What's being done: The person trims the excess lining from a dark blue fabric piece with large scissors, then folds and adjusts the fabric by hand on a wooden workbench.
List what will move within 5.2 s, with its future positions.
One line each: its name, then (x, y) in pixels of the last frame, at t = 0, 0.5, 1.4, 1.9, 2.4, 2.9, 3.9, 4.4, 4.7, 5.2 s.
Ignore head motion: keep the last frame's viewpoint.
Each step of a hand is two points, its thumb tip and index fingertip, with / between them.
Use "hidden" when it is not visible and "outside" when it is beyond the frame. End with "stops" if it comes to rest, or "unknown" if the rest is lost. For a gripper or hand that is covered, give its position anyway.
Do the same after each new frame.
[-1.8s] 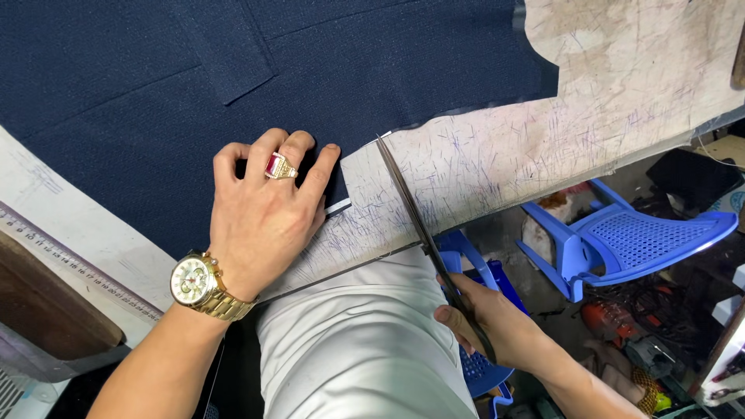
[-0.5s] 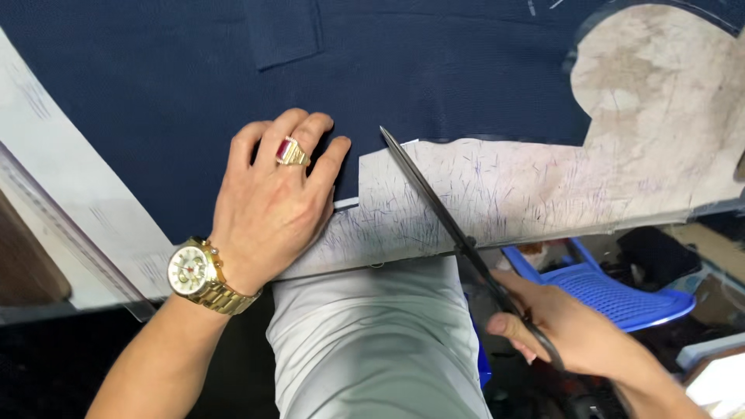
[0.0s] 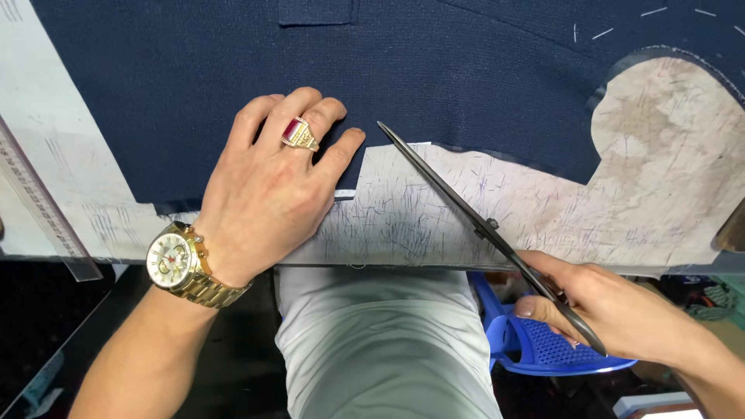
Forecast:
large metal tailor's scissors: (485, 230) (508, 240) (528, 198) (531, 197) (529, 194) (656, 201) outside outside stops
dark blue lined jacket panel: (372, 58) (372, 58) (372, 58) (372, 58) (372, 58) (372, 58) outside outside (478, 53) hidden
left hand: (326, 149)/(356, 133) (323, 175)/(344, 145) (326, 155)/(343, 144) (331, 158)/(343, 141) (328, 158)/(345, 142) (339, 191)/(352, 175) outside unknown
right hand: (514, 304)/(503, 277) (567, 316)/(536, 275) (599, 264)/(558, 209) (598, 263)/(560, 208) (592, 261)/(564, 208) (611, 277)/(610, 281) outside unknown

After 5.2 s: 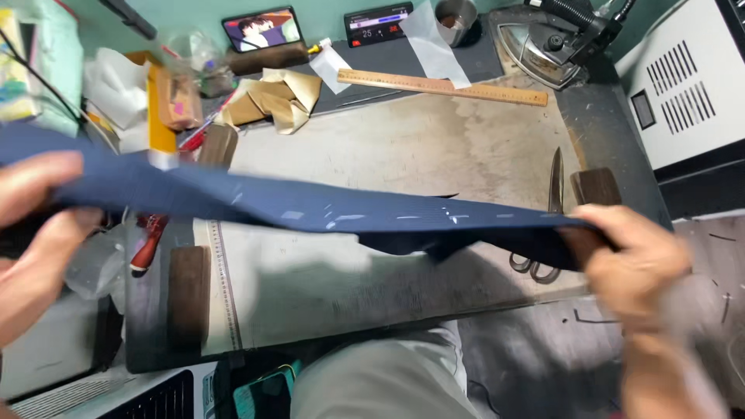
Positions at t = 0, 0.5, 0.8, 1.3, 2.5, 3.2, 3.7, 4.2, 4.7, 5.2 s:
dark blue lined jacket panel: (332, 212) (372, 241) (363, 202) (362, 198) stops
dark wooden block weight: (187, 297) (187, 297) (187, 297) (187, 297) (187, 297) (187, 297) (187, 297) (193, 275) (370, 260) (405, 256)
left hand: (78, 206)/(78, 168) (252, 209)/(245, 218) (263, 168)/(260, 167) (335, 201)/(334, 180) (363, 195)/(363, 172) (386, 220)/(390, 197) (386, 221)/(389, 195) (219, 283)/(187, 271) (374, 280)/(359, 258) (407, 279)/(391, 264)
right hand: (562, 225)/(571, 213) (473, 152)/(476, 153) (445, 113)/(448, 111) (432, 173)/(440, 161) (427, 210)/(431, 193) (403, 235)/(406, 215) (405, 244)/(409, 224) (406, 244)/(410, 223) (413, 240)/(412, 224) (471, 258)/(470, 246)

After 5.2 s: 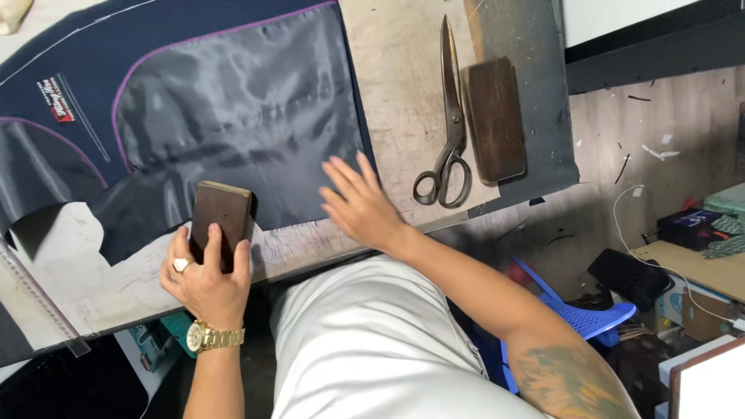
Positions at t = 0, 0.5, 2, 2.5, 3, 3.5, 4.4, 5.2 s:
dark blue lined jacket panel: (175, 116) (175, 116) (175, 116) (172, 121) (195, 123) (14, 115) (100, 180) (118, 174)
dark wooden block weight: (221, 225) (231, 240) outside hidden hidden hidden outside outside
left hand: (246, 240)/(217, 228) (367, 237)/(372, 222) (30, 276)/outside outside outside outside (197, 189)/(177, 178) (274, 110)/(274, 72)
right hand: (322, 206)/(320, 189) (402, 211)/(400, 192) (465, 178)/(463, 178) outside outside (304, 172)/(277, 158) (201, 227)/(196, 221) (280, 177)/(283, 159)

